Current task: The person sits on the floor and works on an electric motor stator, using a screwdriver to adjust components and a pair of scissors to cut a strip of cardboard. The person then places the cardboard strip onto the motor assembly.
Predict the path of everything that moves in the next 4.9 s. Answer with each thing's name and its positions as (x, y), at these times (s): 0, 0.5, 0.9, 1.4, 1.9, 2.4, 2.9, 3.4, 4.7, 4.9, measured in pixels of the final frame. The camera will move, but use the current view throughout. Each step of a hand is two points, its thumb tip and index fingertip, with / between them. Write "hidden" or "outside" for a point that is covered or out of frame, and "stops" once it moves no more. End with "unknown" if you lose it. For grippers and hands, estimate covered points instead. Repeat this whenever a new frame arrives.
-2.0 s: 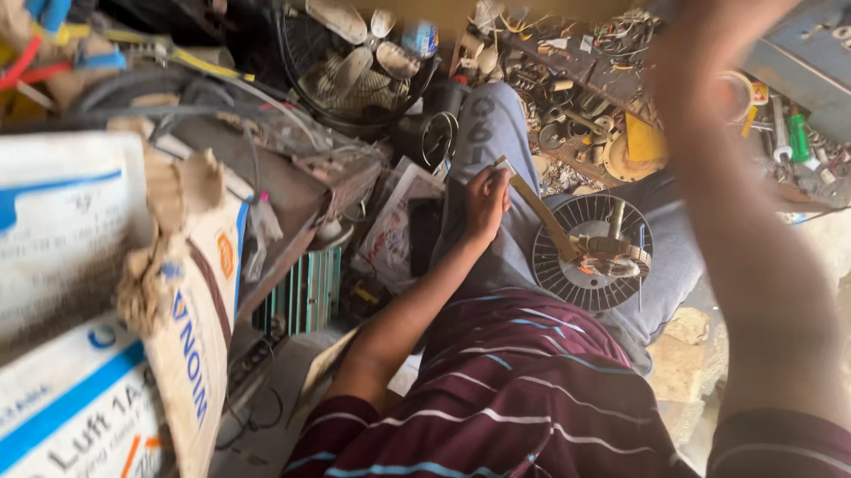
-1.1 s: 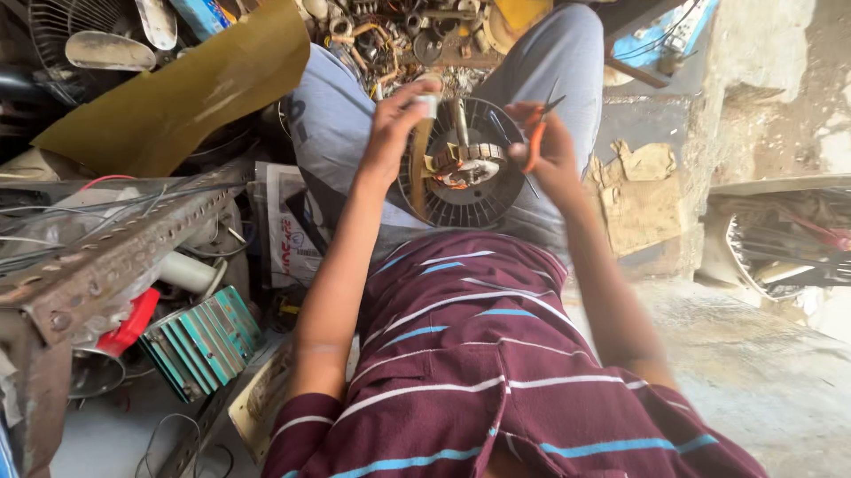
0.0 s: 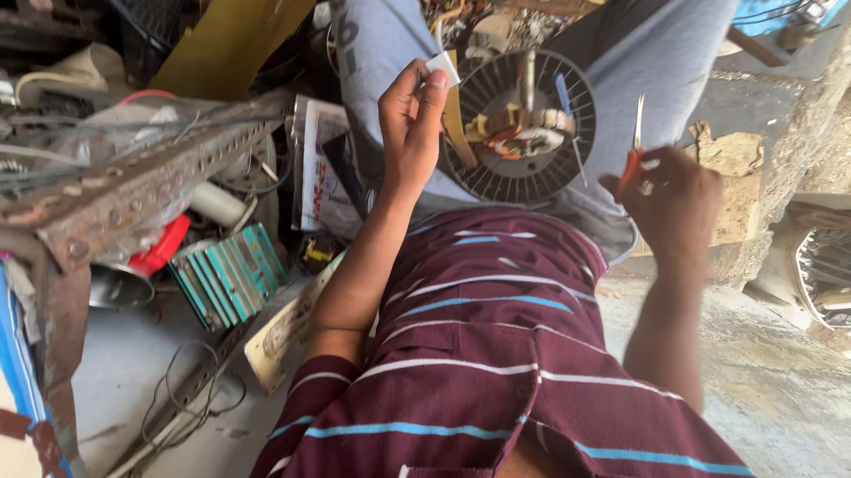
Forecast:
narrow yellow cardboard strip: (455, 126) (446, 163) (438, 194) (526, 213) (660, 201) (659, 206) (645, 199) (590, 196) (559, 196) (543, 195)
orange-handled scissors: (634, 157) (604, 179) (589, 184) (635, 172) stops
small white paper piece: (441, 69) (430, 128) (457, 147) (535, 202) (506, 187) stops
left hand: (440, 79)/(448, 95) (428, 136)/(432, 134) (454, 152)/(473, 133) (532, 202)/(537, 183) (512, 173)/(512, 153) (536, 148)/(566, 76) (527, 138)/(513, 80) (536, 220)/(534, 194) (539, 219)/(519, 207) (542, 221)/(527, 205)
right hand: (618, 168)/(644, 163) (609, 193)/(615, 200) (588, 212)/(593, 206) (584, 195)/(576, 195) (725, 186)/(729, 184) (730, 189)/(731, 189) (708, 181)/(709, 181) (653, 173)/(649, 169) (540, 216)/(563, 170) (530, 218)/(550, 166)

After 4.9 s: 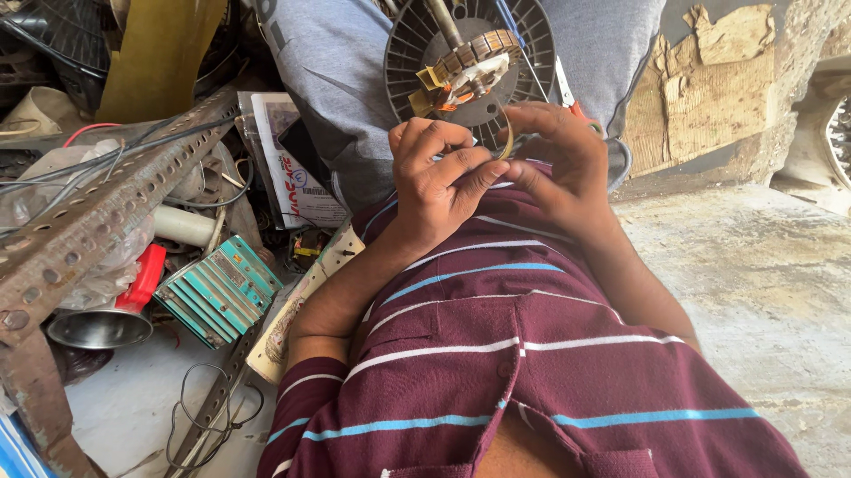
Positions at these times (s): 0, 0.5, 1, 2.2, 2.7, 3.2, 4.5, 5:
narrow yellow cardboard strip: (508, 141) (545, 148) (544, 154) (508, 157) (494, 148) (468, 151) (448, 174) (431, 138)
left hand: (512, 170)/(493, 156) (511, 183)/(486, 129) (510, 169)/(496, 151) (495, 174)/(478, 139) (461, 161)/(453, 126) (422, 148)/(406, 126) (500, 179)/(486, 172) (476, 142)/(470, 131)
right hand: (499, 170)/(511, 107) (513, 175)/(523, 113) (524, 176)/(522, 124) (545, 158)/(552, 134) (517, 161)/(543, 108) (507, 166)/(513, 126) (526, 166)/(536, 144) (496, 122)/(523, 113)

